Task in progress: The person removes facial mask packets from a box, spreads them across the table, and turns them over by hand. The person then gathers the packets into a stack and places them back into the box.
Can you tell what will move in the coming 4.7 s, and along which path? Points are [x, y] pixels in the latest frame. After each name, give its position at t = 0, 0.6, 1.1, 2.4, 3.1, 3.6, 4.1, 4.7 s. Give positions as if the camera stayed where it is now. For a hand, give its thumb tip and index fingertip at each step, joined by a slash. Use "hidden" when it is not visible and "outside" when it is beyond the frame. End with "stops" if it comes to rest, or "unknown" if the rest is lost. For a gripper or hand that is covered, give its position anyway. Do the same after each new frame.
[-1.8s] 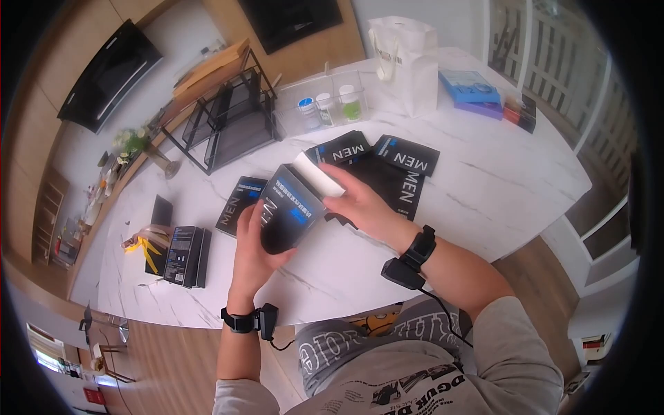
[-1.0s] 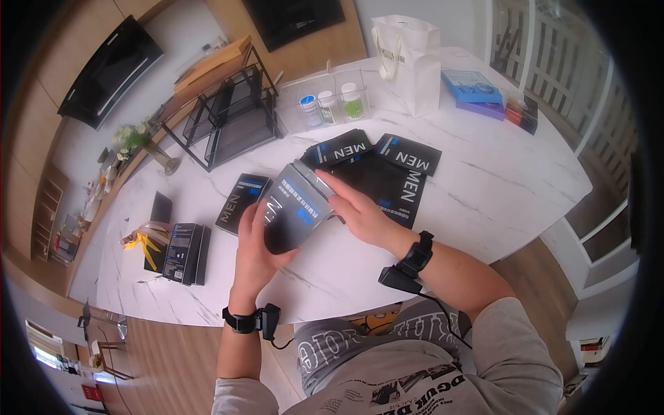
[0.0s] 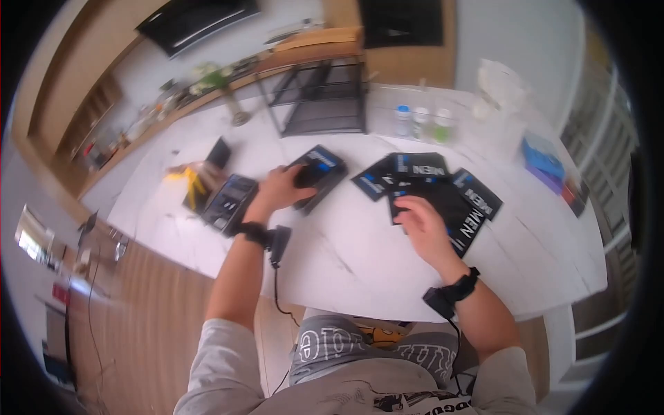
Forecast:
black MEN face mask box: [314, 173] [299, 197] stops
black MEN face mask box: [228, 202] [244, 184] [381, 202] [379, 216] [317, 171] [314, 155] [317, 165] [301, 173]
left hand: [314, 193]/[302, 169] [250, 201]/[239, 161] [367, 236]/[393, 184] [364, 250]/[390, 197] [316, 201]/[322, 149] [314, 182]/[316, 136] [328, 179]/[330, 147] [369, 217]/[364, 220]
right hand: [402, 216]/[398, 204] [405, 213]/[401, 212] [404, 215]/[410, 185] [402, 227]/[395, 209] [401, 222]/[392, 217] [406, 214]/[398, 212] [432, 192]/[423, 190] [418, 208]/[428, 214]

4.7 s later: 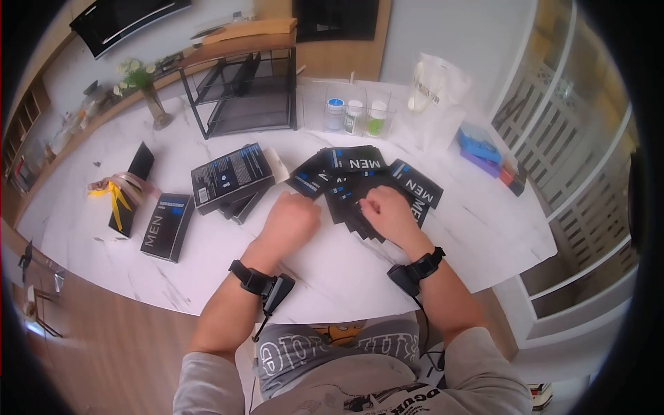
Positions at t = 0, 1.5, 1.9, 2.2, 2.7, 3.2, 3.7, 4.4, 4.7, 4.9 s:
bunch of black MEN mask packets: [358, 203] [347, 211] [332, 182] [351, 192] [333, 182] [327, 177] [334, 181] [338, 173] [342, 174] [341, 179]
left hand: [312, 219]/[308, 222] [314, 213]/[319, 188] [313, 206]/[321, 187] [321, 206]/[331, 192] [317, 203]/[319, 187] [312, 199]/[322, 194] [312, 196]/[321, 190] [309, 191]/[318, 184] [319, 206]/[323, 198] [320, 209]/[324, 202]
right hand: [363, 204]/[375, 209] [397, 197]/[409, 161] [420, 197]/[423, 189] [383, 179]/[384, 168] [382, 203]/[392, 172] [402, 189]/[408, 172] [378, 169]/[378, 165] [362, 174]/[361, 157] [361, 186]/[358, 177] [358, 194]/[356, 186]

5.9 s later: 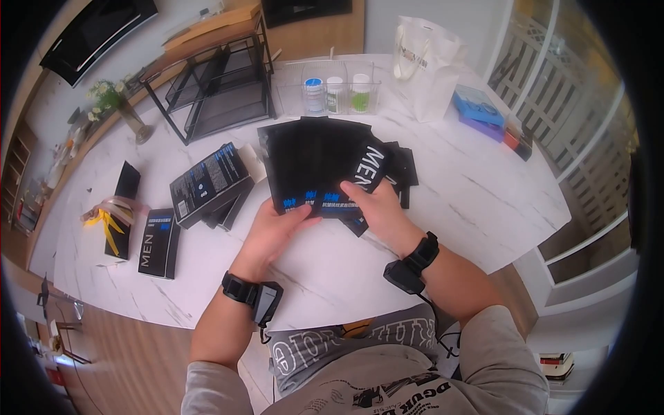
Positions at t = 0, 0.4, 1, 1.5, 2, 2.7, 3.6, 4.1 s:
bunch of black MEN mask packets: [321, 168] [319, 170] [324, 171] [323, 171] [325, 167] [305, 192] [318, 185] [321, 206]
left hand: [304, 204]/[309, 192] [302, 204]/[307, 186] [305, 210]/[311, 185] [306, 210]/[311, 184] [302, 204]/[307, 184] [300, 206]/[304, 192] [298, 198]/[266, 155] [258, 176]/[302, 191]
right hand: [344, 183]/[342, 175] [342, 185]/[340, 179] [343, 186]/[340, 183] [344, 186]/[342, 183] [347, 182]/[344, 180] [341, 198]/[334, 186] [340, 191]/[359, 147] [350, 183]/[332, 186]

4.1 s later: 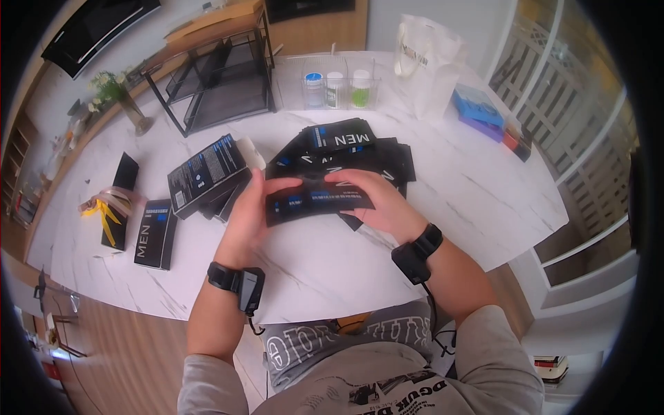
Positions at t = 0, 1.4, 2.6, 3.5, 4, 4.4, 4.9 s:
bunch of black MEN mask packets: [316, 198] [311, 176] [319, 164] [317, 190] [312, 182] [323, 187] [326, 257]
left hand: [254, 166]/[298, 183] [294, 188]/[267, 148] [305, 205]/[310, 194] [248, 166]/[297, 177] [240, 163]/[298, 180] [271, 178]/[283, 160] [306, 233]/[318, 219]
right hand: [346, 175]/[328, 179] [334, 187]/[336, 155] [340, 179]/[337, 167] [356, 165]/[347, 142] [338, 189]/[336, 177] [340, 180]/[334, 171] [333, 248]/[324, 234]

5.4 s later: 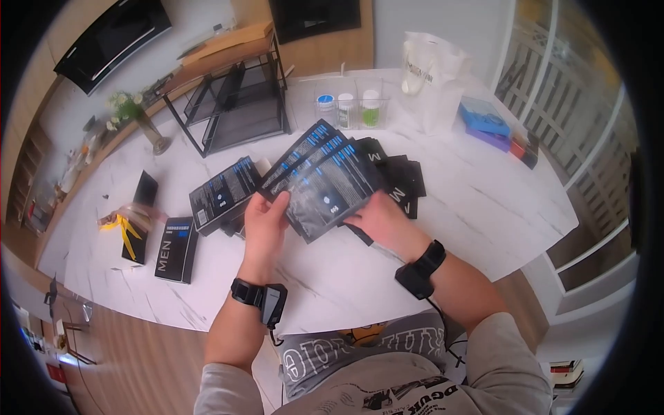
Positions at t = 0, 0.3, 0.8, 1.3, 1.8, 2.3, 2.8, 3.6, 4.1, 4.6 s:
bunch of black MEN mask packets: [323, 184] [338, 184] [338, 200] [336, 194] stops
left hand: [285, 191]/[284, 180] [317, 216]/[317, 205] [324, 226]/[331, 221] [319, 220]/[326, 213] [319, 219]/[327, 214] [319, 220]/[328, 214] stops
right hand: [373, 181]/[348, 179] [359, 190]/[351, 176] [353, 200]/[347, 192] stops

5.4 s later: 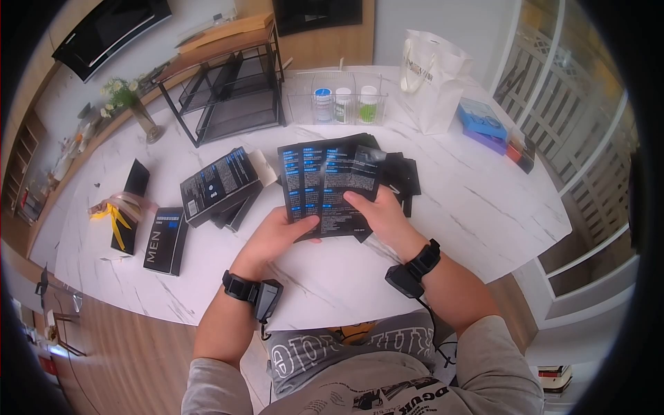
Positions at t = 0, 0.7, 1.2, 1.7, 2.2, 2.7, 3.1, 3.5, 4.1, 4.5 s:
bunch of black MEN mask packets: [328, 188] [328, 189] [329, 188] [331, 204] [323, 205] stops
left hand: [316, 218]/[323, 215] [316, 219]/[323, 216] [315, 218]/[322, 213] [294, 202]/[316, 203] [264, 180]/[306, 195] [267, 181]/[308, 197] [271, 184]/[309, 200] [268, 182]/[308, 199] [274, 185]/[309, 207] [284, 191]/[310, 210]

